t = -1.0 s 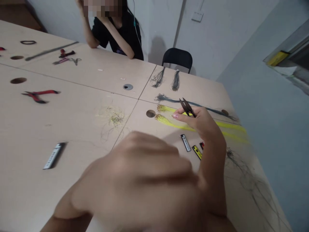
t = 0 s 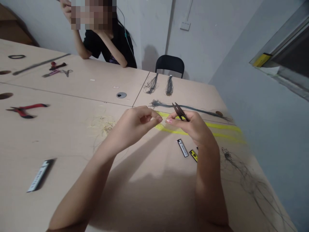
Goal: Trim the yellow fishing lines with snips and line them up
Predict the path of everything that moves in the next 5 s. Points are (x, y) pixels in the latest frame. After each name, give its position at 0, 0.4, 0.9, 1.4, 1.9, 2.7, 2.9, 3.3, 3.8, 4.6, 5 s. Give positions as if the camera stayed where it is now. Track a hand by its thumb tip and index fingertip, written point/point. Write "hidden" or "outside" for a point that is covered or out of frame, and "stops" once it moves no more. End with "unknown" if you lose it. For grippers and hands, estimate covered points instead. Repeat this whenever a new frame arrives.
black thread snips: (181, 113) (177, 110) (171, 132) (171, 132) (171, 132) (164, 134) stops
single yellow fishing line: (164, 120) (163, 115) (161, 131) stops
left hand: (161, 119)/(160, 124) (163, 114)/(159, 120) (160, 129)/(160, 133) (161, 131)/(158, 135) (161, 130)/(161, 136) stops
right hand: (165, 120)/(167, 121) (164, 112)/(166, 114) (161, 129)/(159, 131) (162, 130)/(162, 132) (161, 130)/(163, 134) (164, 128)/(156, 130) (165, 128)/(156, 130) (165, 128)/(157, 133) (165, 128)/(163, 136) stops

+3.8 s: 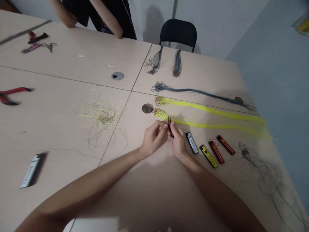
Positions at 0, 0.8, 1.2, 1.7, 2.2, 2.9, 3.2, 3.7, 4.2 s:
right hand: (171, 121)/(169, 129) (172, 121)/(168, 127) (171, 121)/(170, 129) (170, 122)/(170, 129) (168, 122)/(168, 127) (170, 121)/(168, 129) (170, 121)/(163, 126) (169, 121)/(164, 127) (170, 121)/(169, 131)

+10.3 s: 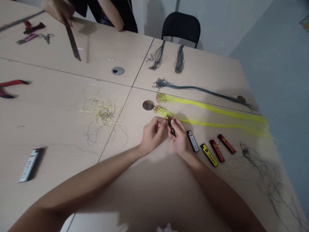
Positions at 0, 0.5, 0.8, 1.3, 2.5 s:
black thread snips: (171, 126) (172, 125) (172, 126) (176, 123) (177, 124)
single yellow fishing line: (165, 119) (165, 119) (165, 119) (167, 124) (167, 127)
left hand: (166, 122)/(166, 126) (167, 122)/(166, 126) (167, 121)/(165, 126) (167, 124)/(163, 131) (169, 128)/(164, 132)

